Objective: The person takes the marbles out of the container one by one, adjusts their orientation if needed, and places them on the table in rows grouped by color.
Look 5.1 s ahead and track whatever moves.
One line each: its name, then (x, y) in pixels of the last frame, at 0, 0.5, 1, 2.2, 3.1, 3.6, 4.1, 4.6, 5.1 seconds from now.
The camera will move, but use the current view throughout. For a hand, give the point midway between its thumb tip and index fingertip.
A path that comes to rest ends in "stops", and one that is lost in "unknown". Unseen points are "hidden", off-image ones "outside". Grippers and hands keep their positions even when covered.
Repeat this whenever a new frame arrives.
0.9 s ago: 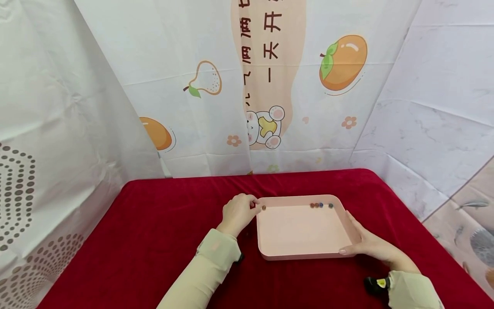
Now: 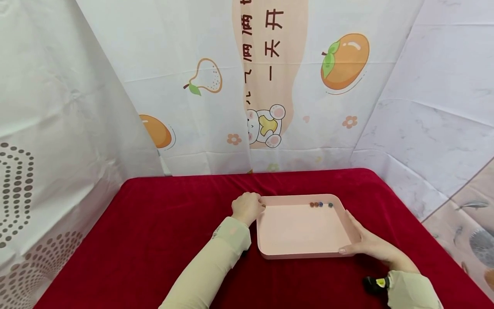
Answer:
brownish glass marble: hidden hidden hidden hidden (244, 196) (234, 199) (227, 208) (230, 220) (228, 225)
left hand: (261, 208) (262, 209) (262, 211) (259, 207) (249, 202) (240, 204) (235, 213) (231, 226) (227, 231)

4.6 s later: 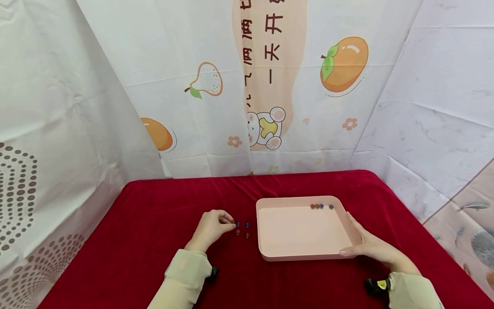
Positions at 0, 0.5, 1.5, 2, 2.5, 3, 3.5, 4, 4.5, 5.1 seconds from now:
left hand: (232, 228) (228, 233) (226, 231) (229, 222) (236, 213) (246, 204) (258, 197) (271, 191) (288, 193) (302, 195)

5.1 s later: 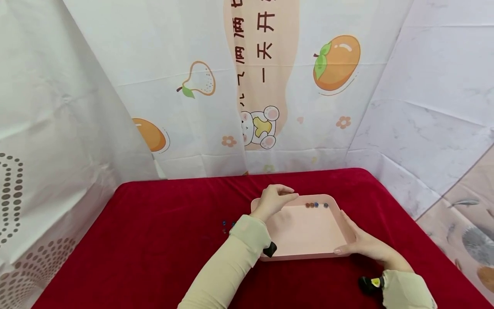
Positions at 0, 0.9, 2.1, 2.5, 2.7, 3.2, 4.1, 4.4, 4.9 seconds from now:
red-orange glass marble: (307, 205) (307, 205) (308, 204) (308, 204) (307, 205) (309, 201) (312, 193) (308, 190) (297, 194)
left hand: (296, 194) (308, 200) (311, 207) (312, 209) (311, 211) (312, 211) (317, 198) (312, 194) (301, 196)

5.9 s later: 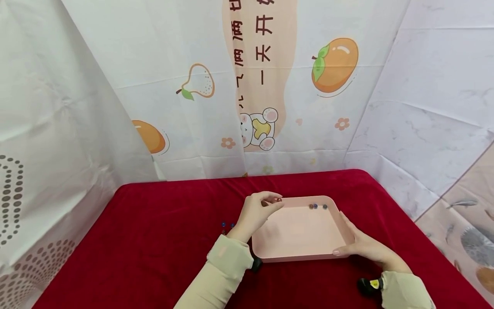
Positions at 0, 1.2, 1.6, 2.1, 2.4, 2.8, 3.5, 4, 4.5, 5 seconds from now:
red-orange glass marble: (279, 200) (249, 211) (240, 210) (225, 211) (218, 211) (214, 220) (214, 229) stops
left hand: (283, 202) (251, 214) (243, 213) (229, 211) (220, 213) (216, 224) (215, 234) (216, 234) (215, 233) (214, 228)

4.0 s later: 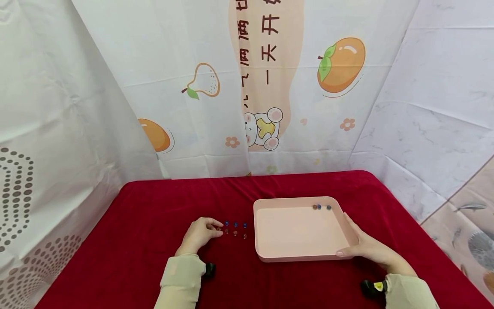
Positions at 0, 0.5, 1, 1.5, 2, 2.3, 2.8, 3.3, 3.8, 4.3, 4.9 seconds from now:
left hand: (219, 233) (218, 232) (218, 227) (222, 219) (233, 214) (241, 216) (260, 222) (273, 223) (289, 211) (298, 197) (303, 195)

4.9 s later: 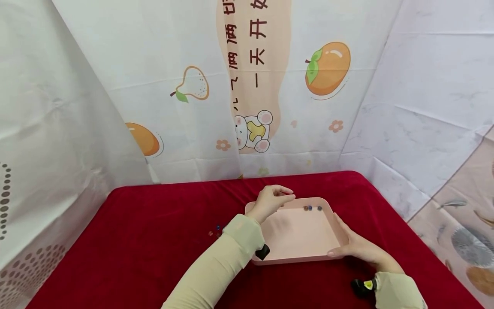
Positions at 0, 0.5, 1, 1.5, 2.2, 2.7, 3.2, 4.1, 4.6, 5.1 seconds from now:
brownish glass marble: (306, 208) (306, 208) (306, 208) (306, 208) (306, 206) (306, 206) (303, 203) (299, 197) (301, 194) hidden
left hand: (293, 196) (294, 196) (299, 197) (306, 206) (309, 210) (309, 211) (307, 213) (311, 204) (319, 200) (311, 199)

